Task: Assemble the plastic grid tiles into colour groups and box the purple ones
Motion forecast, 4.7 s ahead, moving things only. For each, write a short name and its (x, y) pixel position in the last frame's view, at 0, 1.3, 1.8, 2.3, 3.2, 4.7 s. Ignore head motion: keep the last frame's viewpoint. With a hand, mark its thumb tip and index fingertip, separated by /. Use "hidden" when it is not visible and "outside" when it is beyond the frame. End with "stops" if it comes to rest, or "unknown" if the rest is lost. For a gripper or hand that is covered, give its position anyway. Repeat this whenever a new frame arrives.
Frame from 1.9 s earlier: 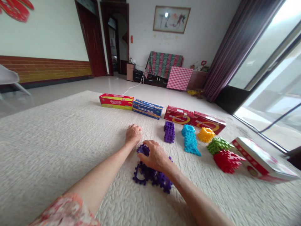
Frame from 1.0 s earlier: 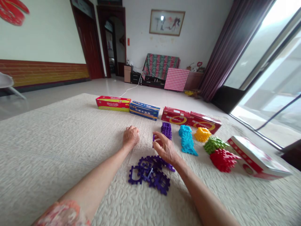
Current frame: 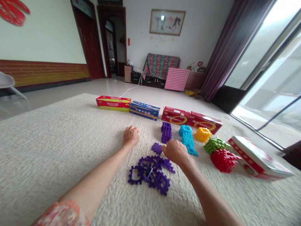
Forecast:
solid purple tile: (157, 148) (165, 139) stops
left hand: (135, 133)/(139, 133) (136, 133)/(139, 133) (136, 133)/(139, 133) (140, 142)/(142, 141) (147, 168)/(150, 155) (140, 146)/(145, 143)
right hand: (164, 145)/(167, 152) (167, 146)/(165, 133) (169, 144)/(166, 135) (160, 166)/(162, 156) (155, 177)/(161, 161) (157, 176)/(156, 158)

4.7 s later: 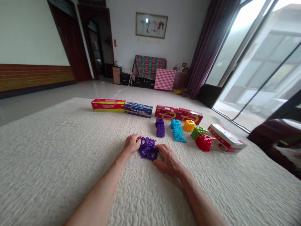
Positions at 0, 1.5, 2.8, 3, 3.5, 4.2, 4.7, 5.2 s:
purple square grid tile: hidden (151, 152) (161, 136) (161, 135) (160, 134) (160, 134) (160, 134) hidden
purple square tile with small hole: hidden hidden hidden hidden (143, 151) (143, 151) (141, 150) (160, 136)
left hand: (140, 140)/(144, 138) (140, 140)/(147, 138) (146, 143)/(148, 142) (146, 143)/(149, 143) (146, 143)/(148, 143) (133, 134)/(136, 132) stops
right hand: (156, 161)/(154, 147) (151, 158)/(150, 153) (164, 140)/(162, 132) (164, 140)/(162, 132) (156, 144)/(154, 140) (153, 147)/(149, 145) (149, 157)/(139, 150) (163, 138)/(160, 133)

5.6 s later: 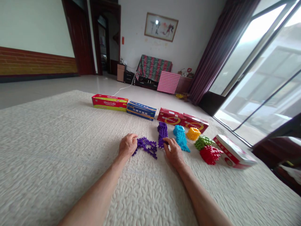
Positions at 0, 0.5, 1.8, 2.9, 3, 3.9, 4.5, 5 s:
purple square grid tile: hidden (143, 143) (142, 140) (163, 144) (163, 145) (162, 143) (162, 143) hidden
purple square frame tile: hidden hidden hidden (135, 151) (135, 151) (135, 151) (133, 152) (164, 145)
purple square frame tile: hidden hidden hidden (141, 140) (140, 140) (135, 132) stops
left hand: (134, 138)/(138, 137) (134, 139)/(139, 138) (141, 142)/(144, 136) (140, 140)/(143, 137) (139, 140)/(142, 136) (133, 133)/(134, 129) stops
right hand: (165, 144)/(162, 140) (159, 147)/(154, 143) (147, 140)/(143, 136) (168, 143)/(167, 141) (168, 143)/(167, 141) (148, 152)/(144, 148) (140, 155)/(132, 153) (170, 144)/(165, 140)

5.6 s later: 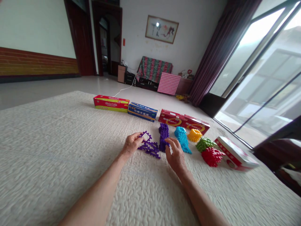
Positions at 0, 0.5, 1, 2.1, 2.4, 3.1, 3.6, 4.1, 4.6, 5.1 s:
purple square frame tile: (145, 137) (152, 145) (172, 149) (165, 147) (165, 149) (165, 149) (165, 149) (165, 149) hidden hidden
purple triangular tile: (155, 154) (155, 154) (155, 154) (155, 154) (153, 156) (151, 160) (148, 167) (157, 160) (160, 149) (162, 151)
purple triangular tile: (153, 146) hidden hidden hidden hidden (144, 149) stops
left hand: (143, 138)/(145, 135) (151, 146)/(155, 146) (153, 153)/(156, 143) (149, 155)/(154, 149) (149, 155)/(154, 150) (145, 151)/(152, 149) (143, 145)/(149, 143) (144, 143)/(148, 142) (156, 151)/(156, 151) (154, 149)/(156, 149)
right hand: (168, 146)/(164, 140) (158, 151)/(153, 145) (174, 145)/(170, 140) (169, 147)/(167, 139) (170, 148)/(166, 144) (153, 161)/(150, 159) (143, 172)/(140, 161) (153, 159)/(147, 157) (164, 148)/(165, 143) (163, 151)/(161, 149)

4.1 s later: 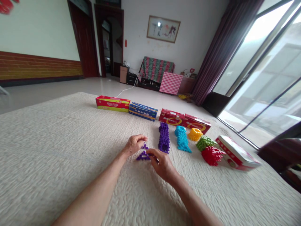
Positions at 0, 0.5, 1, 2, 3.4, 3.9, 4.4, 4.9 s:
purple triangular tile: (154, 157) (158, 147) (161, 148) (162, 150) (168, 149) stops
purple triangular tile: (143, 156) (143, 156) (143, 156) (143, 156) (152, 157) (160, 154) (153, 161) (149, 162)
left hand: (143, 141)/(147, 141) (154, 149)/(155, 149) (153, 147)/(155, 147) (141, 137)/(144, 137) (138, 146)/(145, 143) (138, 145)/(144, 143) (140, 146)/(144, 142) (141, 143)/(144, 138)
right hand: (152, 157)/(145, 154) (162, 146)/(163, 141) (162, 149)/(160, 147) (169, 152)/(167, 148) (152, 158)/(149, 151) (160, 157)/(157, 152) (156, 169)/(149, 156) (152, 164)/(145, 160)

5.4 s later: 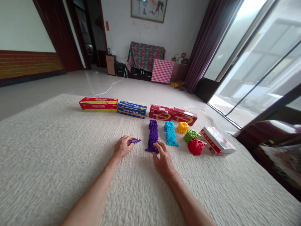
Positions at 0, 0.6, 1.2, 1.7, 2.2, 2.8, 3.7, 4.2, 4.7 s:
purple triangular tile: (135, 141) (150, 148) stops
left hand: (131, 143)/(134, 138) (147, 150)/(151, 143) (148, 151)/(150, 140) (147, 152)/(151, 142) (148, 150)/(149, 139) (149, 151)/(150, 141) (148, 151)/(151, 140) (147, 151)/(151, 141) (143, 142)/(144, 138)
right hand: (155, 153)/(152, 145) (165, 150)/(163, 143) (160, 154)/(161, 145) (160, 157)/(158, 147) (160, 155)/(160, 144) (158, 155)/(158, 143) (157, 155)/(157, 144) (157, 154)/(158, 143) (160, 152)/(160, 142)

